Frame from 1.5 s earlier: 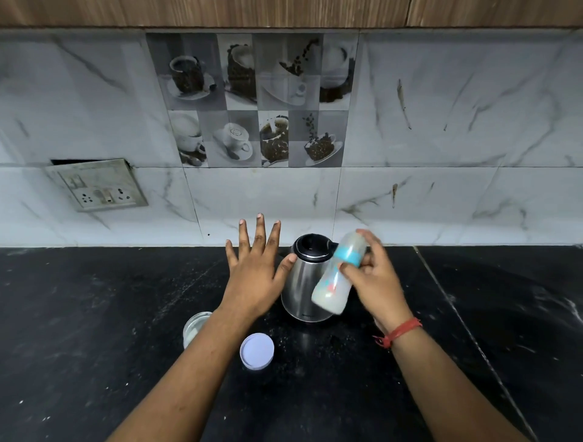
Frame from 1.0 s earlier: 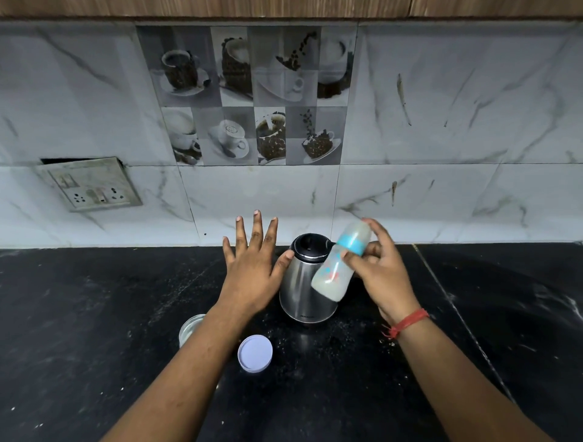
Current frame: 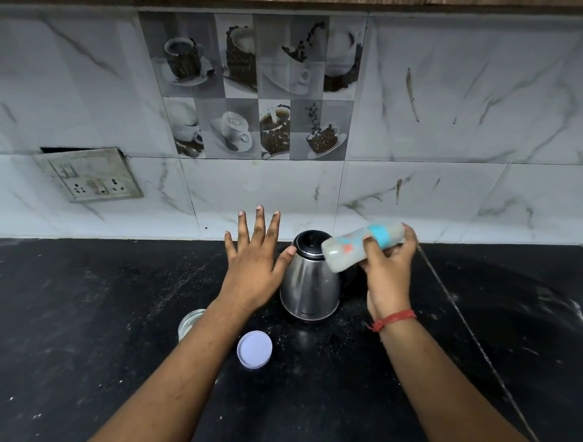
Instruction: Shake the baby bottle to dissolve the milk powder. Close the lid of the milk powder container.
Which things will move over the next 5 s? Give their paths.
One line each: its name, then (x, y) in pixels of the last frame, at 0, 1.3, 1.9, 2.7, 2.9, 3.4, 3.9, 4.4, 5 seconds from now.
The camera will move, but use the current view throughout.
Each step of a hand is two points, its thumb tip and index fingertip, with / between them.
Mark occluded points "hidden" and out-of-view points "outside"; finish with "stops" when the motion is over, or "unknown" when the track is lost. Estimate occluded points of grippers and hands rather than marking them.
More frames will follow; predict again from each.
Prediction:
baby bottle with blue collar: (363, 245) (340, 263) (341, 262) (334, 284) (332, 310) (323, 338) (320, 350) stops
clear milk powder jar: (190, 326) (190, 326) (190, 326) (190, 326) (190, 326) (190, 326) (190, 326) (190, 326) (154, 341)
left hand: (291, 246)/(276, 210) (288, 250)/(271, 213) (291, 250)/(274, 215) (292, 282)/(278, 246) (294, 306)/(281, 269) (292, 343)/(281, 307) (289, 347)/(279, 308) (246, 329)/(233, 290) (209, 359)/(178, 312)
right hand: (362, 239)/(392, 218) (344, 257)/(368, 223) (341, 256)/(362, 222) (333, 284)/(360, 245) (327, 315)/(341, 280) (317, 353)/(328, 319) (318, 348)/(338, 306) (269, 335)/(280, 292) (238, 364)/(245, 327)

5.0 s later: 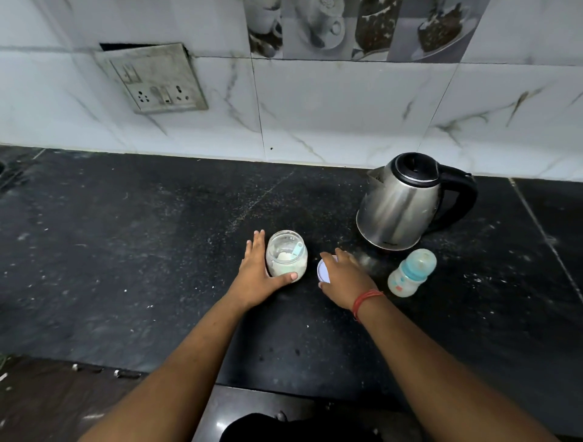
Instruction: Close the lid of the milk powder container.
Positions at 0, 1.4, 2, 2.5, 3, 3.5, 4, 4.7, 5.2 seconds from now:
clear milk powder jar: (286, 256) (352, 265) (405, 278) (401, 275) (407, 280) (402, 275) (404, 266) (387, 250) (336, 254)
round lavender jar lid: (326, 270) (370, 244) (411, 259) (407, 253) (414, 256) (402, 242) (400, 234) (385, 224) (329, 237)
left hand: (297, 277)/(261, 231) (358, 282)/(332, 232) (397, 293)/(376, 234) (389, 291)/(368, 233) (398, 296)/(378, 233) (400, 288)/(380, 227) (399, 277)/(390, 229) (391, 267)/(371, 214) (351, 268)/(321, 225)
right hand: (320, 283)/(323, 251) (355, 264)/(377, 254) (401, 284)/(386, 226) (405, 272)/(410, 250) (401, 261)/(402, 232) (378, 246)/(392, 222) (381, 236)/(380, 210) (371, 224)/(365, 202) (338, 260)/(337, 224)

